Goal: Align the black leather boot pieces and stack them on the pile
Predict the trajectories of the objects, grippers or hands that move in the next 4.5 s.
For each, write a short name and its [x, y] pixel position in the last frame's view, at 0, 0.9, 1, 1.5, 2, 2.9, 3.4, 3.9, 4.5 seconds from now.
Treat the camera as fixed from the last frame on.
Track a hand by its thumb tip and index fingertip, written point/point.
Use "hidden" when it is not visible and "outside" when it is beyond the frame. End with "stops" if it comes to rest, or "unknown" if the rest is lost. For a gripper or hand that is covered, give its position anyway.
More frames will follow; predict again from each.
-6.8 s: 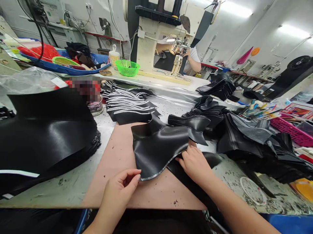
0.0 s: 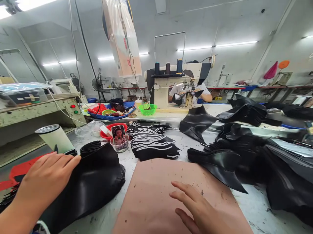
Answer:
narrow taped black leather piece: hidden [160, 158] [184, 175] outside outside outside hidden hidden outside
curved black leather boot piece: [220, 166] [220, 166] [220, 166] [220, 166] [220, 166] [220, 166] [220, 166] [217, 159] [174, 221]
left hand: [74, 163]/[81, 158] [156, 170]/[157, 169] [165, 195]/[166, 194] outside outside [165, 226]/outside unknown
right hand: [183, 208]/[170, 198] [181, 204]/[169, 199] [179, 209]/[167, 200] [179, 230]/outside [181, 229]/outside outside [230, 225]/[230, 228] [206, 164]/[206, 164] [160, 218]/[163, 222]

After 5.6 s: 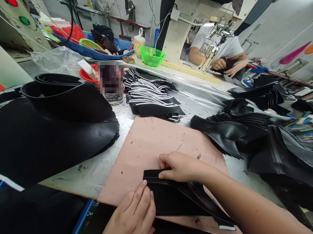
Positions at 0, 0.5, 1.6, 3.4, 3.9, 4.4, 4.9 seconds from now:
narrow taped black leather piece: [175, 203] [176, 205] [203, 204] [178, 205] [203, 227] hidden hidden
curved black leather boot piece: [188, 187] [191, 191] [194, 175] [191, 176] [209, 191] outside outside
large black leather boot upper: [59, 130] [59, 130] [59, 130] [31, 129] hidden [185, 155] [202, 159]
left hand: [155, 218]/[155, 195] [165, 224]/[163, 183] [182, 231]/[184, 185] [35, 161]/[57, 148] [114, 149]/[119, 137] [139, 175]/[145, 165] [154, 186]/[148, 171]
right hand: [161, 176]/[163, 172] [175, 172]/[187, 172] [199, 170]/[198, 163] [203, 186]/[193, 165] unknown

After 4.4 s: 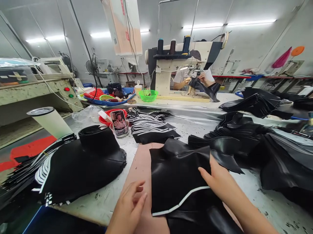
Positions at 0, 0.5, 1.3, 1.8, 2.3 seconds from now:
left hand: [142, 194]/[148, 186] [153, 202]/[151, 192] [156, 212]/[150, 201] [155, 210]/[150, 206] [158, 201]/[154, 202]
right hand: [203, 164]/[213, 147] [160, 209]/[156, 214] [161, 216]/[157, 222] [190, 187]/[188, 183] unknown

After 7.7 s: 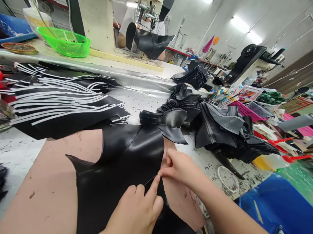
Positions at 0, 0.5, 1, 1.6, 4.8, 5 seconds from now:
curved black leather boot piece: [164, 211] [145, 216] hidden hidden hidden hidden
large black leather boot upper: [122, 169] [122, 152] [143, 83] stops
narrow taped black leather piece: hidden [48, 129] [48, 129] hidden hidden outside
curved black leather boot piece: [167, 122] [167, 122] [167, 122] [167, 122] outside outside
right hand: [161, 170]/[166, 168] [155, 143]/[148, 123] [146, 64]/[142, 58] outside outside outside

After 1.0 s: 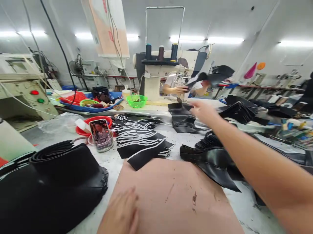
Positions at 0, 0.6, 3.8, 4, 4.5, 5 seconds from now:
narrow taped black leather piece: [146, 154] outside hidden outside outside outside
curved black leather boot piece: [214, 162] [214, 162] outside outside outside outside
left hand: [131, 193]/[133, 186] [152, 223]/[148, 215] unknown
right hand: [191, 112]/[188, 108] [153, 214]/[150, 223] outside outside outside outside/[197, 208]

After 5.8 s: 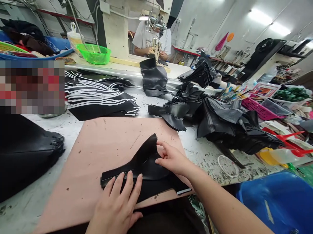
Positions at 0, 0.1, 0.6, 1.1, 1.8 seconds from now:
narrow taped black leather piece: [152, 188] [153, 187] [148, 190] [141, 189] [144, 183]
curved black leather boot piece: [143, 164] [143, 164] [146, 163] [144, 160] [146, 155]
left hand: [144, 212]/[143, 177] [146, 212]/[146, 178] [158, 211]/[159, 178] [162, 190]/[160, 179] [170, 171]/[169, 176]
right hand: [157, 162]/[153, 145] [157, 162]/[153, 146] [172, 171]/[171, 163] [176, 180]/[174, 176] [182, 176]/[174, 172]

